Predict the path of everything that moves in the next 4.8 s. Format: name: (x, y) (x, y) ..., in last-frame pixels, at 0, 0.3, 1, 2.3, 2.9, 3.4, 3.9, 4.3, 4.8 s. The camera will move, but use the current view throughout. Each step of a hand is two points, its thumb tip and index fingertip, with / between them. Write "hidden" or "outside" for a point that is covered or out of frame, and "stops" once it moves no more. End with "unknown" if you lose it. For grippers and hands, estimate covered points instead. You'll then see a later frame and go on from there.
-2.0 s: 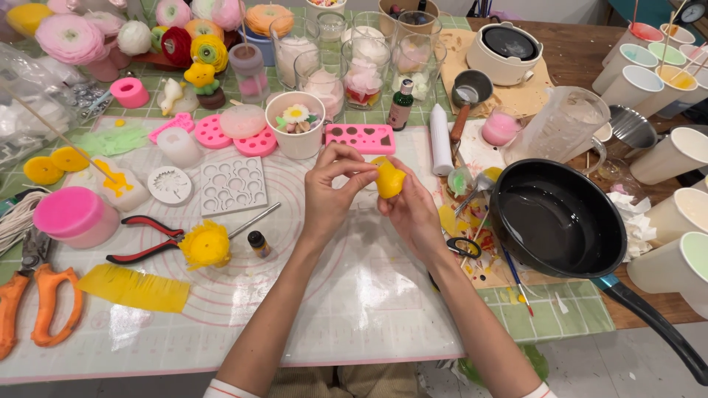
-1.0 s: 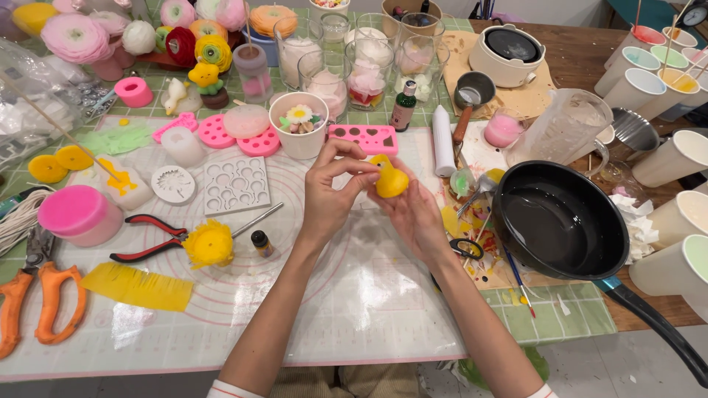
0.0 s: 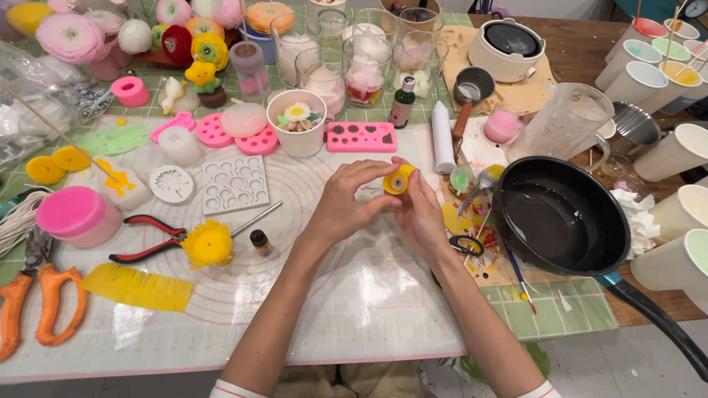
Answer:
yellow wax flower core: (399, 179) (403, 180) (389, 191) (390, 194) (388, 196) (391, 192) (391, 197) (384, 194) (382, 193)
left hand: (396, 205)/(394, 166) (399, 199)/(399, 169) (380, 178)/(379, 168) (386, 176)/(382, 171) (384, 180)/(383, 171) (384, 178)/(385, 170) (385, 182)/(385, 173) (380, 181)/(379, 171) (378, 182)/(383, 170)
right hand: (420, 172)/(393, 163) (420, 171)/(397, 161) (404, 180)/(382, 175) (407, 179)/(382, 176) (399, 183)/(381, 175) (410, 176)/(385, 171) (398, 184)/(382, 176) stops

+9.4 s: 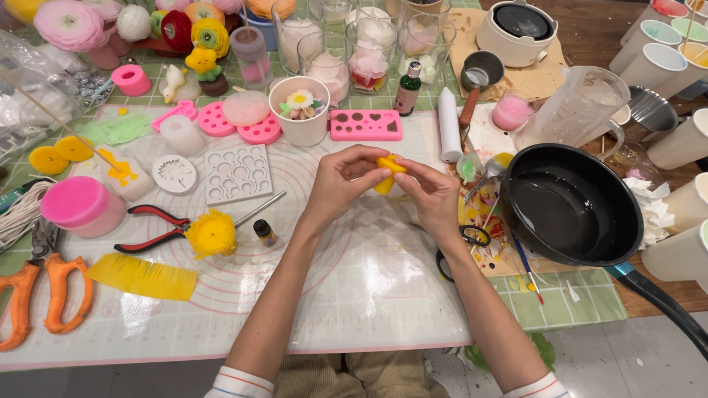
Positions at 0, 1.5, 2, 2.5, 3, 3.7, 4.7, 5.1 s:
yellow wax flower core: (387, 174) (385, 173) (387, 176) (389, 175) (388, 176) (405, 175) (374, 202) (380, 198)
yellow fringed wax strip: (143, 277) (143, 277) (143, 277) (143, 277) (143, 277) (143, 277) (175, 289) (176, 271)
left hand: (385, 172)/(387, 155) (383, 171)/(388, 152) (385, 171)/(388, 155) (377, 163)/(383, 153) (385, 167)/(387, 159) (304, 150)/(297, 143) (180, 306)/(174, 287) (190, 268)/(181, 250)
right hand: (398, 177)/(398, 158) (395, 177)/(395, 157) (404, 171)/(397, 159) (400, 175)/(397, 154) (400, 174)/(396, 156) (421, 169)/(403, 153) (386, 186)/(357, 176) (396, 183)/(368, 166)

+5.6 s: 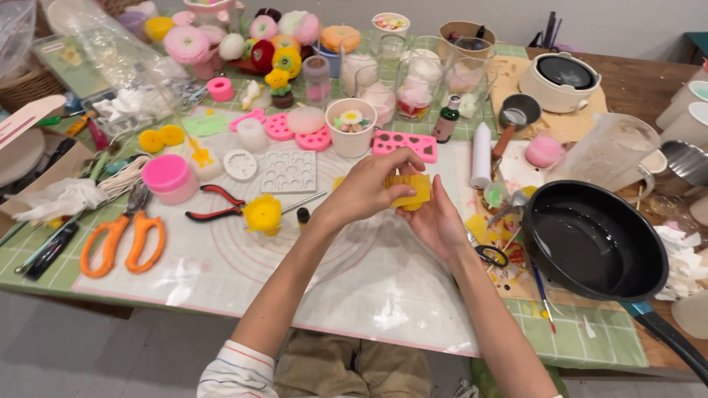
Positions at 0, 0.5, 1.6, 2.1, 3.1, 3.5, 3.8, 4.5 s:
yellow wax flower core: (413, 198) (424, 194) (429, 198) (412, 209) (412, 206) (424, 190) (428, 188) (437, 186)
yellow fringed wax strip: (396, 190) (401, 183) (407, 186) (395, 204) (396, 202) (408, 187) (412, 188) (414, 199)
left hand: (412, 193)/(418, 169) (421, 191)/(431, 161) (396, 173)/(407, 163) (407, 181)/(417, 182) (406, 172)/(413, 190) (414, 212)/(424, 161) (415, 199)/(408, 171) (414, 200)/(410, 191)
right hand: (439, 176)/(406, 169) (441, 180)/(421, 165) (450, 194)/(426, 186) (439, 195)/(410, 190) (424, 199)/(406, 198) (439, 187)/(418, 180) (448, 179)/(423, 173) (454, 186)/(436, 167)

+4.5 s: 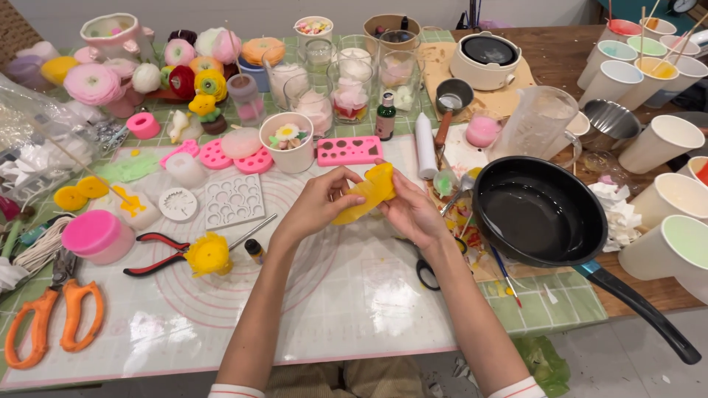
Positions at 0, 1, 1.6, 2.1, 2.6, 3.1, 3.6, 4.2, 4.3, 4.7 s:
yellow wax flower core: (382, 180) (355, 201) (356, 200) (358, 201) (359, 200) (359, 200) (360, 201) stops
yellow fringed wax strip: (363, 197) (555, 219) (543, 222) (543, 224) (542, 224) (541, 226) (542, 228) (547, 228) (547, 227) (563, 220)
left hand: (362, 198)/(356, 191) (565, 218)/(568, 206) (540, 216)/(547, 210) (539, 215)/(546, 214) (538, 216)/(544, 214) (536, 219)/(541, 217) (536, 220)/(542, 218) (539, 221)/(545, 218) (543, 221)/(548, 216) (575, 218)/(570, 207)
right hand: (397, 176)/(378, 161) (369, 195)/(349, 184) (370, 195)/(350, 184) (372, 195)/(352, 184) (373, 195)/(353, 183) (373, 194)/(353, 184) (374, 194)/(354, 184) (376, 195)/(355, 184) stops

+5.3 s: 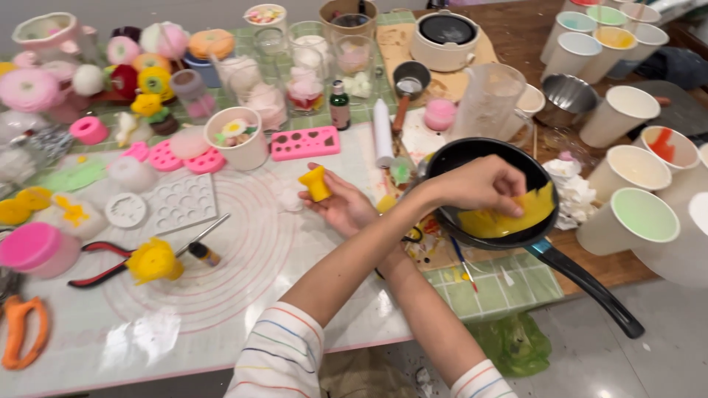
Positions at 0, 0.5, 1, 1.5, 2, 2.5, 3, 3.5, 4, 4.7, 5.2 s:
yellow fringed wax strip: (507, 217) (325, 79) (294, 185) (292, 180) (294, 176) (288, 175) (287, 176) (289, 177) (290, 177) (289, 176) (285, 175)
left hand: (517, 215)/(515, 207) (330, 69)/(338, 67) (301, 175)/(302, 181) (295, 174)/(294, 180) (302, 179)/(296, 168) (299, 175)/(296, 173) (296, 178)/(295, 177) (298, 180)/(296, 179) (299, 180)/(297, 178) (299, 188)/(295, 172) (293, 182)/(290, 173)
right hand: (328, 177)/(310, 165) (335, 175)/(322, 162) (341, 160)/(318, 157) (328, 164)/(309, 157) (321, 172)/(313, 155) (317, 169)/(305, 150) (314, 176)/(307, 154) (317, 173)/(306, 156) (320, 173)/(309, 157) (318, 172)/(305, 154) (314, 176)/(302, 153)

